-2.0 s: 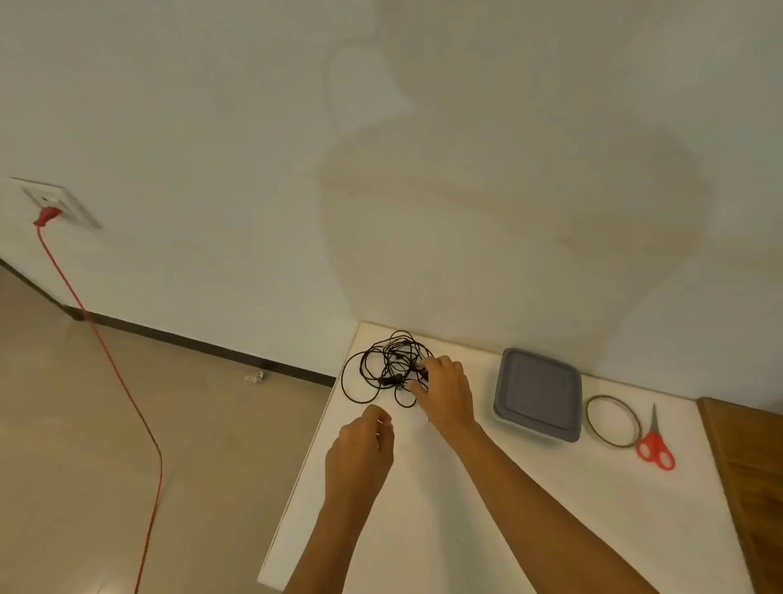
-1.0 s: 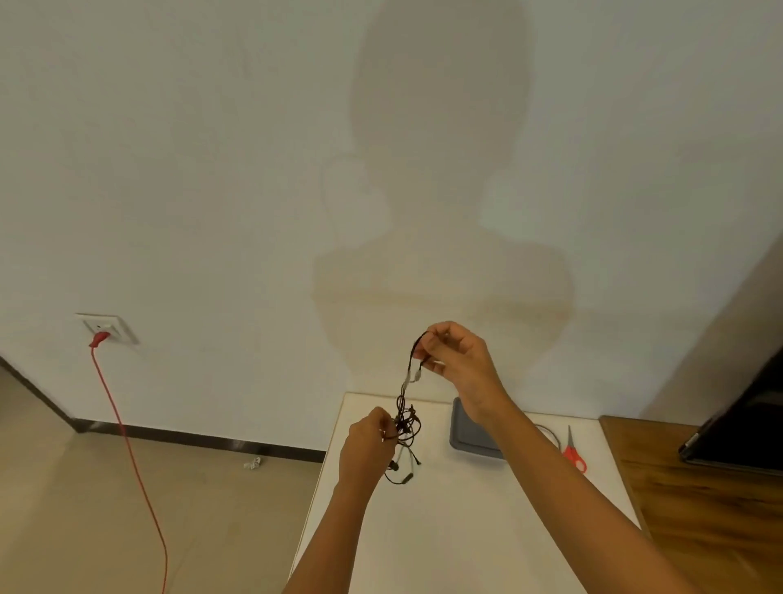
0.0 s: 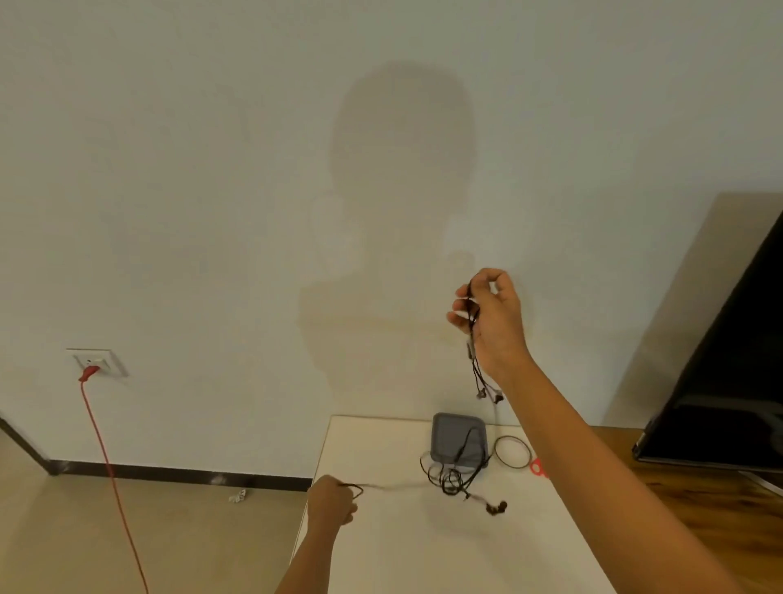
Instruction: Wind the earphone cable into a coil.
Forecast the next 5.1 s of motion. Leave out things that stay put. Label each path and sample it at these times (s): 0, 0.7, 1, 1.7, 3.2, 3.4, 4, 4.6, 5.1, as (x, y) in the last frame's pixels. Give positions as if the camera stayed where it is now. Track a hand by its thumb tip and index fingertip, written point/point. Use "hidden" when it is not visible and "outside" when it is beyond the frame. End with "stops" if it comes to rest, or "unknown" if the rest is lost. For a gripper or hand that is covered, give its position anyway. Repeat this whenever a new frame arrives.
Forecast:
black earphones with silver earbuds: (477, 367) (444, 377) (434, 361) (434, 451) (385, 369) (380, 380) (431, 455) (408, 476) (404, 508)
all-black earphones: (458, 480) (462, 505) (465, 514) (436, 509) (492, 552) (487, 542) (434, 532) stops
left hand: (338, 494)/(346, 495) (439, 373)/(451, 382) (417, 325)/(432, 329) (420, 408)/(427, 433) (352, 320)/(375, 331) (364, 338)/(385, 343) (437, 430)/(430, 445) (391, 438)/(410, 440) (406, 509)/(405, 493)
right hand: (475, 280)/(474, 282) (441, 321)/(439, 328) (429, 439)/(428, 448) (442, 405)/(437, 409) (496, 536)/(493, 545) (493, 495)/(483, 507) (448, 436)/(450, 454) (498, 429)/(489, 435) (488, 426)/(471, 428)

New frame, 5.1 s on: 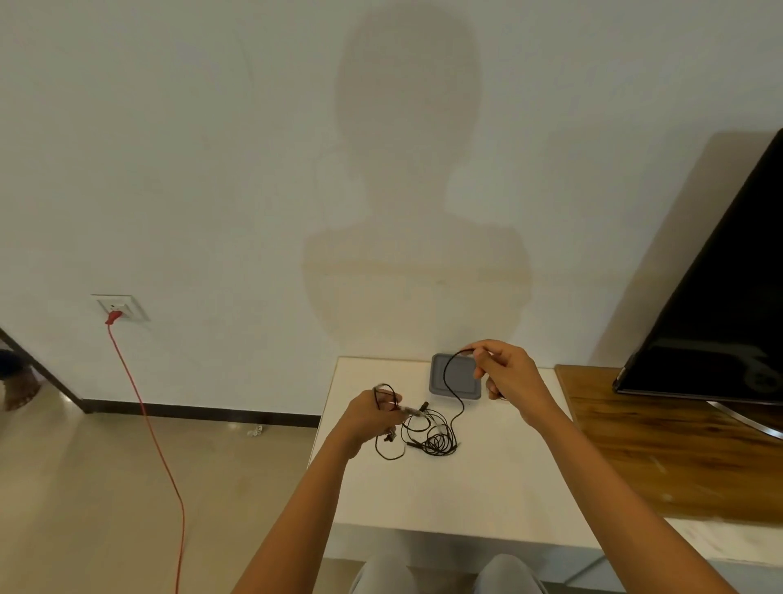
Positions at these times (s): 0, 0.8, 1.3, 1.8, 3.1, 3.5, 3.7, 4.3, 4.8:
black earphones with silver earbuds: (404, 416) (396, 442) (414, 451) (415, 465) (471, 456) (413, 380) (399, 343) (411, 372) (398, 336)
left hand: (405, 418)/(405, 407) (409, 317)/(417, 302) (415, 322)/(426, 333) (397, 329)/(416, 341) (414, 360)/(425, 376) (413, 353)/(409, 372) (381, 302)/(389, 317) (409, 362)/(421, 386) (383, 306)/(389, 320)
right hand: (478, 348)/(463, 350) (449, 337)/(433, 338) (439, 344)/(439, 351) (424, 411)/(425, 429) (443, 386)/(441, 395) (433, 336)/(439, 343) (418, 372)/(413, 398) (447, 305)/(446, 314) (427, 374)/(414, 387)

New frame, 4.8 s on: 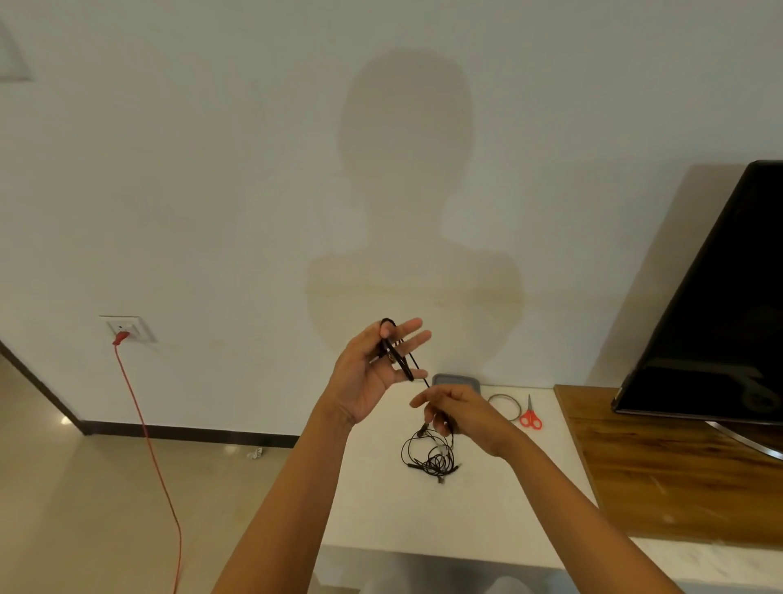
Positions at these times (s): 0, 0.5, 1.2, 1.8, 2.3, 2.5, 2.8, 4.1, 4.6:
black earphones with silver earbuds: (399, 355) (390, 372) (402, 389) (361, 340) (349, 351) (363, 369) (399, 392) (413, 398) (422, 417)
left hand: (385, 326)/(391, 339) (385, 328)/(395, 347) (403, 352)/(410, 372) (360, 340)/(369, 356) (348, 350)/(360, 367) (353, 363)/(365, 380) (395, 397)/(406, 416) (414, 374)/(432, 389) (422, 400)/(429, 409)
right hand: (427, 392)/(415, 405) (430, 396)/(427, 405) (431, 400)/(430, 409) (452, 410)/(453, 412) (467, 390)/(462, 403) (476, 372)/(469, 380) (472, 320)/(465, 329) (421, 363)/(425, 360) (433, 402)/(424, 395)

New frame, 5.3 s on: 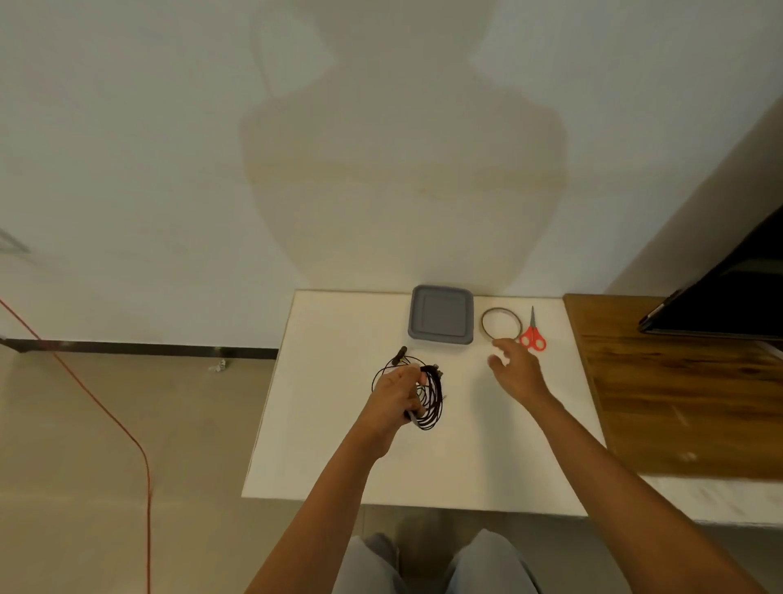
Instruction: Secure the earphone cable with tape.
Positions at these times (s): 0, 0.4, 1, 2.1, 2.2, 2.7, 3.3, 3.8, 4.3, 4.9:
black earphones with silver earbuds: (428, 398) (426, 395) (397, 355) (400, 360) (400, 360) (395, 364) (381, 371) (395, 390) (394, 384) (394, 379)
roll of tape: (500, 323) (495, 334) (438, 379) (426, 400) (426, 400) (420, 405) (417, 404) (421, 426) (419, 423) (424, 415)
left hand: (418, 371)/(425, 388) (415, 369)/(424, 385) (416, 347)/(418, 361) (423, 360)/(425, 366) (422, 360)/(423, 367) (414, 361)/(420, 368) (401, 371)/(401, 384) (419, 403)/(413, 408) (417, 399)/(412, 398) (412, 396)/(414, 388)
right hand: (491, 358)/(493, 344) (491, 372)/(494, 353) (461, 380)/(448, 377) (434, 377)/(415, 389) (432, 376)/(414, 391) (429, 380)/(409, 392) (442, 387)/(428, 407) (432, 406)/(413, 428) (432, 400)/(428, 432) (431, 394)/(423, 428)

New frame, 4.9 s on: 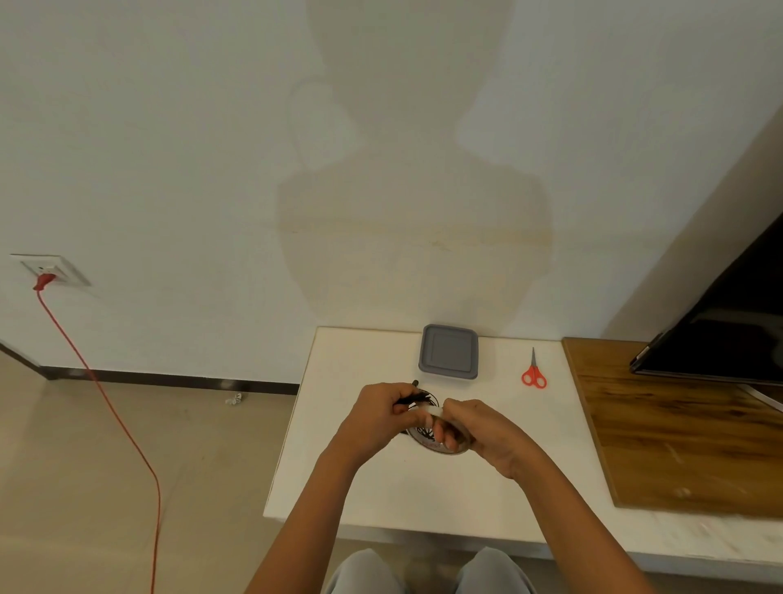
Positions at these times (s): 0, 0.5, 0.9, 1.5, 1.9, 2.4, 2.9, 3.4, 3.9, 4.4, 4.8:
black earphones with silver earbuds: (412, 399) (404, 392) (405, 396) (401, 391) (399, 388) stops
roll of tape: (438, 430) (431, 424) (434, 422) (428, 421) stops
left hand: (427, 415)/(429, 408) (423, 404)/(420, 399) (419, 412)/(419, 404) (419, 401)/(417, 400) (417, 391)/(417, 395) stops
right hand: (443, 413)/(437, 440) (445, 416)/(430, 436) (448, 400)/(443, 434) (448, 405)/(430, 425) (444, 399)/(419, 412) (446, 402)/(416, 404) (449, 406)/(415, 404) (447, 400)/(417, 404) (447, 398)/(417, 402) (443, 407)/(415, 401) (442, 404)/(414, 401)

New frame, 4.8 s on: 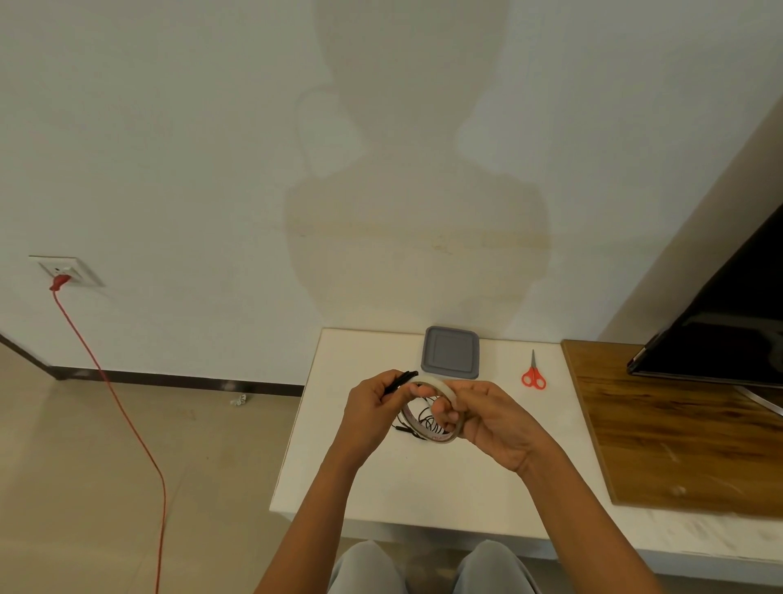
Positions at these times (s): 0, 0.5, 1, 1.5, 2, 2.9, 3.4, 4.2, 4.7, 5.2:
black earphones with silver earbuds: (399, 382) (384, 373) (401, 382) (409, 390) (405, 391) (417, 386) (414, 383) (407, 398) stops
roll of tape: (432, 409) (440, 403) (443, 408) (448, 420) (438, 406) (439, 408) (436, 410) (438, 441) stops
left hand: (418, 381)/(421, 390) (404, 375)/(403, 378) (426, 390)/(413, 395) (420, 389)/(420, 397) (432, 401)/(419, 398) (425, 390)/(426, 395) (422, 389)/(421, 402) (400, 396)/(412, 416) (412, 406)/(416, 424) (407, 402)/(415, 429)
right hand: (444, 398)/(417, 395) (438, 401)/(427, 390) (427, 407)/(430, 395) (428, 403)/(439, 391) (433, 398)/(442, 392) (436, 401)/(439, 391) (441, 400)/(434, 397) (421, 406)/(419, 412) (421, 415)/(420, 419) (424, 419)/(420, 427)

